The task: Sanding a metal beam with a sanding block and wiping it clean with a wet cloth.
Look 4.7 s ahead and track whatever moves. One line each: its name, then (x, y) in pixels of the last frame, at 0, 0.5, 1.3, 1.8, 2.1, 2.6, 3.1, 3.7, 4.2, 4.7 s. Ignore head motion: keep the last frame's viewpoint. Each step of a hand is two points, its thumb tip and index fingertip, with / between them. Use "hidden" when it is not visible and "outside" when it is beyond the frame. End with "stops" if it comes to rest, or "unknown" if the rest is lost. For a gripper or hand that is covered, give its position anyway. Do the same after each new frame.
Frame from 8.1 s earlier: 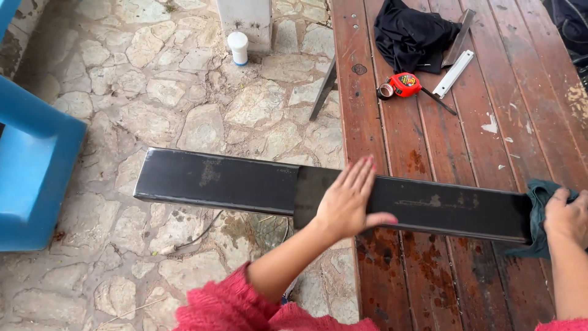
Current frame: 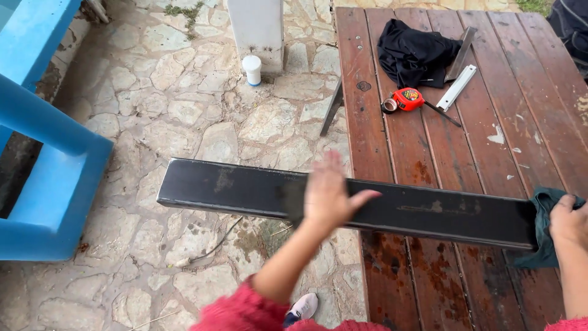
dark sandpaper sheet: (311, 199) (350, 185) (352, 186) (410, 207) (360, 181) (420, 189) (446, 193) (445, 198) (344, 180) (386, 205)
dark teal cloth: hidden (558, 225) (567, 226) (572, 229) (567, 230) (569, 227) (569, 229) (567, 230) (566, 230) (572, 226)
left hand: (377, 192)/(336, 153) (411, 179)/(368, 141) (418, 182)/(380, 145) (470, 215)/(451, 178) (424, 167)/(395, 142) (496, 196)/(467, 161) (521, 202)/(498, 165) (512, 209)/(493, 172) (409, 171)/(381, 142) (449, 216)/(428, 176)

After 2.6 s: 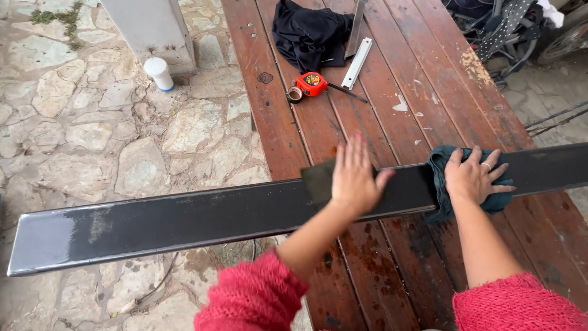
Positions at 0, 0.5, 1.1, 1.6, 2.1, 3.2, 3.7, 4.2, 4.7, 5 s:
dark sandpaper sheet: (333, 181) (358, 178) (356, 185) (247, 197) (299, 211) (45, 261) (266, 212) (197, 210) (84, 233) (288, 186)
left hand: (398, 174)/(369, 143) (422, 172)/(397, 139) (415, 182)/(393, 149) (311, 171)/(279, 144) (359, 206)/(333, 169) (108, 193)/(52, 190) (328, 205)/(290, 163) (259, 179)/(211, 155) (155, 179)/(106, 163) (344, 164)/(315, 142)

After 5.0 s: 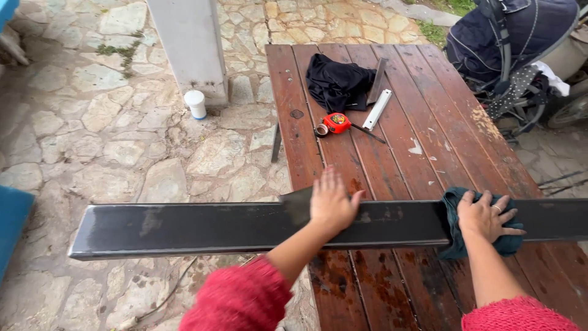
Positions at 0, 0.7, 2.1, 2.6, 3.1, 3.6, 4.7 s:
dark sandpaper sheet: (311, 207) (383, 210) (373, 220) (345, 230) (400, 223) (184, 240) (308, 234)
left hand: (364, 192)/(338, 170) (435, 198)/(412, 174) (429, 220)/(413, 192) (412, 242)/(389, 196) (460, 241)/(444, 201) (252, 212)/(220, 184) (341, 286)/(314, 221)

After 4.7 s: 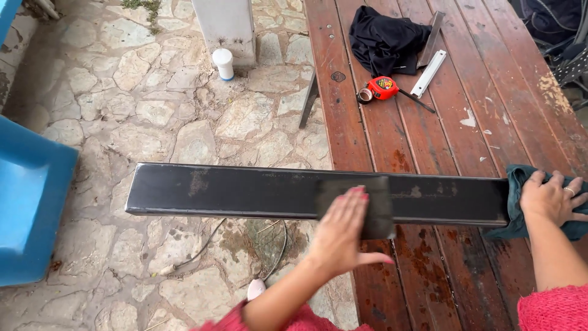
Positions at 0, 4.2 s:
dark sandpaper sheet: (355, 207) (174, 194)
left hand: (388, 261)/(361, 194) (235, 227)/(189, 182)

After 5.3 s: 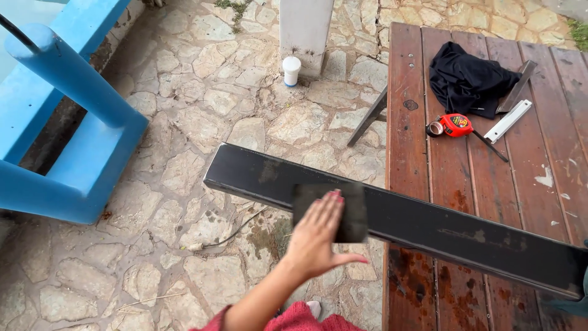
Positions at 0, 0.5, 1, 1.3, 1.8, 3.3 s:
dark sandpaper sheet: (330, 212) (354, 214) (390, 234) (360, 203) (413, 220) (229, 197)
dark teal cloth: hidden hidden outside outside outside (545, 265)
left hand: (360, 254)/(332, 193) (384, 261)/(358, 198) (418, 289)/(394, 216) (404, 256)/(372, 193) (447, 285)/(420, 211) (220, 212)/(218, 196)

